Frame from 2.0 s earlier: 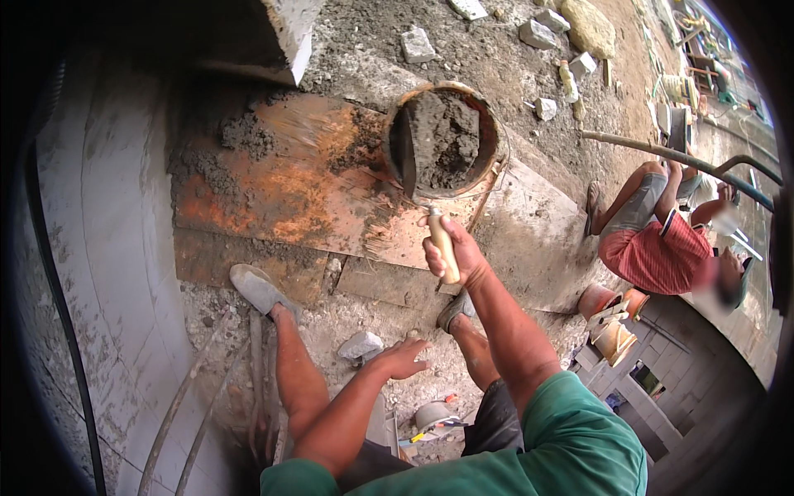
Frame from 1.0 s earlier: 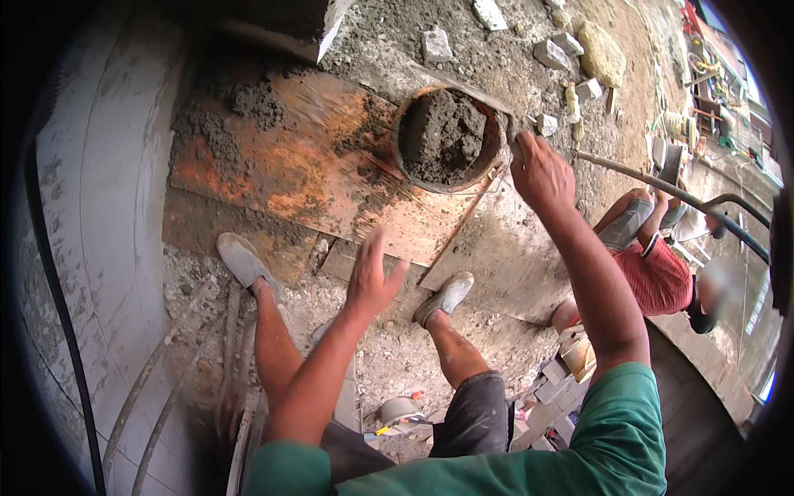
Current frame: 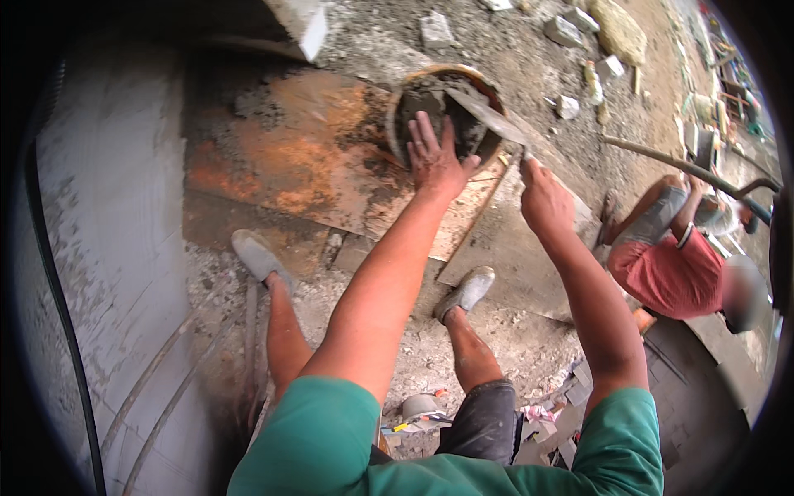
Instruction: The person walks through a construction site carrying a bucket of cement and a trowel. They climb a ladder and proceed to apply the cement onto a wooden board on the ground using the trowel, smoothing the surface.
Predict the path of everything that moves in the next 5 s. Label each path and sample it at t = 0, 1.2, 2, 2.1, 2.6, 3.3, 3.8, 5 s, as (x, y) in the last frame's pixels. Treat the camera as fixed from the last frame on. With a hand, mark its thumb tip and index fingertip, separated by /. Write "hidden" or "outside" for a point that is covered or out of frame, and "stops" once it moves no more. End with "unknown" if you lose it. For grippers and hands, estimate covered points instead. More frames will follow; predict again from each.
trowel with pale wooden handle: (504, 128) (317, 99) (263, 85) (264, 85) (263, 115) (234, 103) (382, 172) (480, 179)
left hand: (475, 159)/(446, 117) (395, 322)/(396, 295) (389, 319)/(391, 292) (389, 319)/(391, 292) (387, 344)/(401, 327) (382, 342)/(392, 320) (401, 351)/(408, 319) (401, 336)/(407, 309)
right hand: (534, 186)/(531, 171) (334, 138)/(343, 126) (282, 103)/(283, 95) (284, 109)/(286, 100) (254, 149)/(263, 144) (229, 136)/(233, 128) (355, 243)/(364, 232) (431, 214)/(459, 209)

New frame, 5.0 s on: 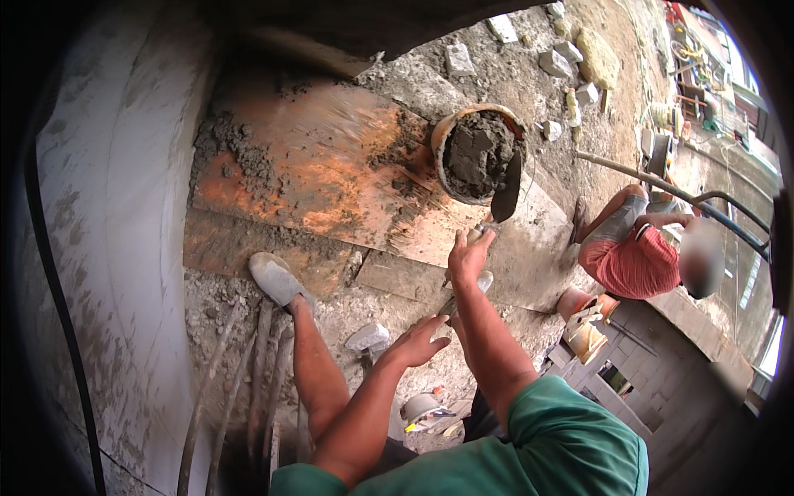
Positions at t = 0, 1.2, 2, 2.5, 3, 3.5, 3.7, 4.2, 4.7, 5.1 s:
trowel with pale wooden handle: (504, 201) (250, 181) (245, 196) (245, 169) (284, 150) (230, 127) (239, 113) (398, 189) (519, 196) (490, 197)
left hand: (448, 340)/(444, 316) (457, 338)/(454, 304) (452, 339)/(450, 310) (450, 341)/(447, 309) (438, 329)/(457, 330) (437, 337)/(455, 329) (453, 346)/(458, 330) (444, 350)/(443, 321) stops
right hand: (461, 231)/(485, 226) (285, 191)/(288, 185) (273, 204)/(282, 200) (277, 190)/(284, 189) (258, 196)/(268, 184) (216, 157)/(225, 150) (231, 157)/(237, 148) (389, 253)/(395, 241) (476, 211)/(494, 210) (454, 212)/(485, 210)

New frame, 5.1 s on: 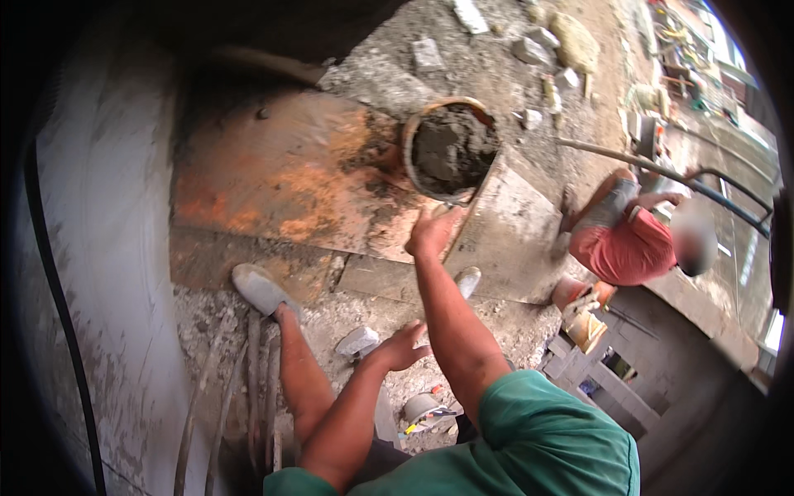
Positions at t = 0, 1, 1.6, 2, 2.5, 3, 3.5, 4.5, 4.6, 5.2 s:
trowel with pale wooden handle: (469, 193) (305, 85) (249, 117) (317, 130) (268, 209) (246, 144) (234, 217) (279, 127) (255, 124) (202, 149)
left hand: (433, 349)/(428, 322) (442, 349)/(438, 317) (438, 347)/(434, 315) (437, 346)/(438, 320) (436, 346)/(431, 311) (440, 344)/(436, 313) (439, 344)/(434, 312) (441, 347)/(439, 317) (440, 344)/(442, 320) (401, 322)/(422, 315)
right hand: (434, 211)/(464, 207) (322, 121)/(319, 107) (281, 150)/(276, 140) (316, 182)/(325, 170) (305, 228)/(303, 219) (270, 180)/(271, 166) (275, 240)/(268, 222) (277, 159)/(280, 161) (254, 156)/(258, 157) (185, 175)/(194, 176)

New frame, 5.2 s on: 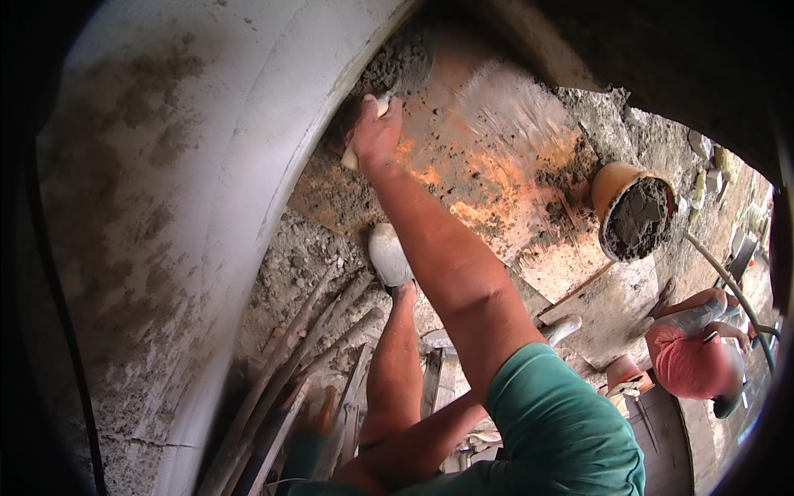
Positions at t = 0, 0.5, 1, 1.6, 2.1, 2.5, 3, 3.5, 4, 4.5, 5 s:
trowel with pale wooden handle: (399, 77) (490, 109) (671, 293) (667, 276) (444, 141) (385, 106) (640, 261) (698, 316) (640, 373) (650, 339) (649, 330)
orange mortar bucket: (633, 212) (633, 212) (633, 212) (633, 212) (633, 212) (633, 212) (633, 212) (633, 212) (633, 212) (633, 212) (641, 197)
left hand: (542, 361)/(556, 359) (553, 379)/(555, 358) (540, 376)/(542, 349) (544, 376)/(550, 350) (546, 355)/(558, 358) (540, 359)/(553, 360) (541, 375)/(544, 347) (507, 364)/(502, 341) (511, 360)/(507, 354) (625, 301)/(632, 277) (642, 248)/(633, 230)
right hand: (366, 96)/(374, 102) (458, 147)/(454, 150) (617, 321)/(623, 305) (616, 301)/(620, 293) (415, 176)/(426, 174) (362, 136)/(369, 135) (555, 291)/(563, 278) (623, 315)/(635, 308) (574, 353)/(572, 344) (591, 329)/(592, 322) (578, 335)/(582, 328)

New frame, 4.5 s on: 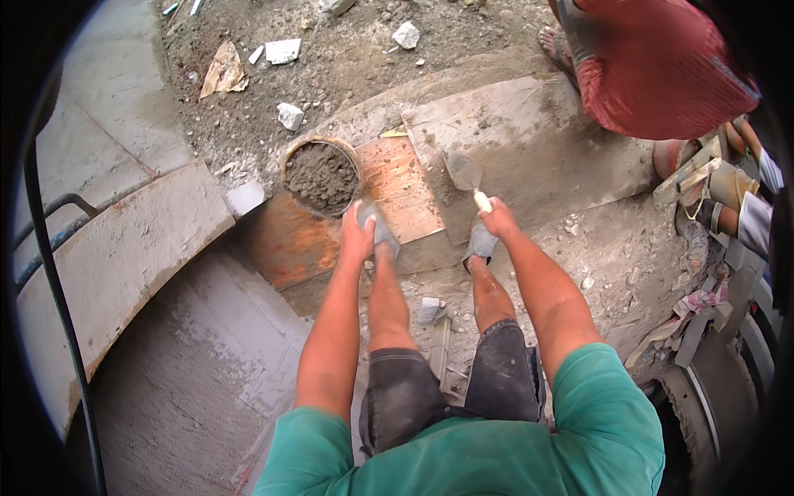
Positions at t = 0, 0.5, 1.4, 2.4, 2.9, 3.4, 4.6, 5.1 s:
orange mortar bucket: (321, 176) (311, 174) (300, 187) (224, 110) (182, 55) (158, 19) hidden hidden
left hand: (373, 217)/(360, 201) (354, 172)/(350, 170) (294, 191)/(289, 200) (214, 121)/(214, 134) (168, 61)/(168, 76) (147, 22)/(146, 34) unknown
right hand: (481, 214)/(488, 202) (487, 227)/(495, 213) (512, 332)/(525, 322) (555, 317)/(562, 308) (465, 15)/(482, 23) outside unknown

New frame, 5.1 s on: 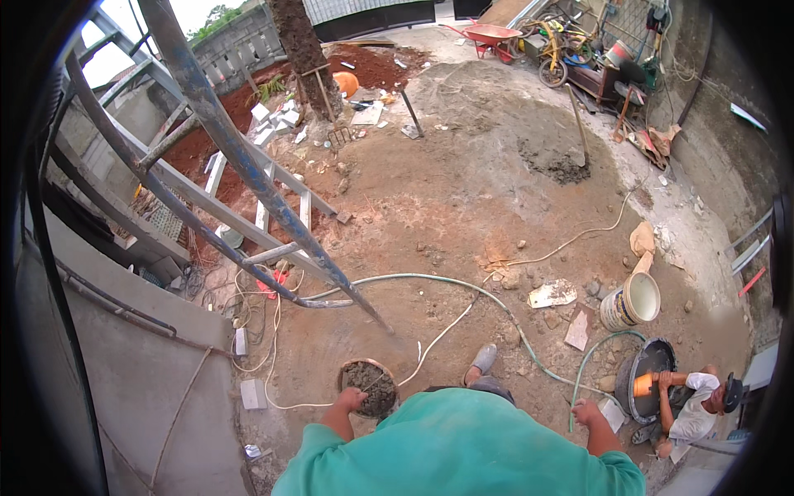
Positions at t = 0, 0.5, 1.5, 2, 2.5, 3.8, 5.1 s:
orange mortar bucket: (367, 388) (401, 363) (415, 277) (425, 205) (414, 152) (526, 112) (544, 107)
left hand: (365, 397)/(364, 396) (401, 371)/(398, 372) (424, 284)/(422, 288) (418, 207)/(418, 210) (413, 151)/(412, 156) (531, 81)/(526, 81) (541, 96)/(542, 100)
right hand: (571, 410)/(572, 405) (596, 240)/(595, 233) (543, 167)/(543, 166) (553, 148)/(552, 146) (565, 172)/(567, 175) (536, 152)/(530, 151) (550, 111)/(550, 120)

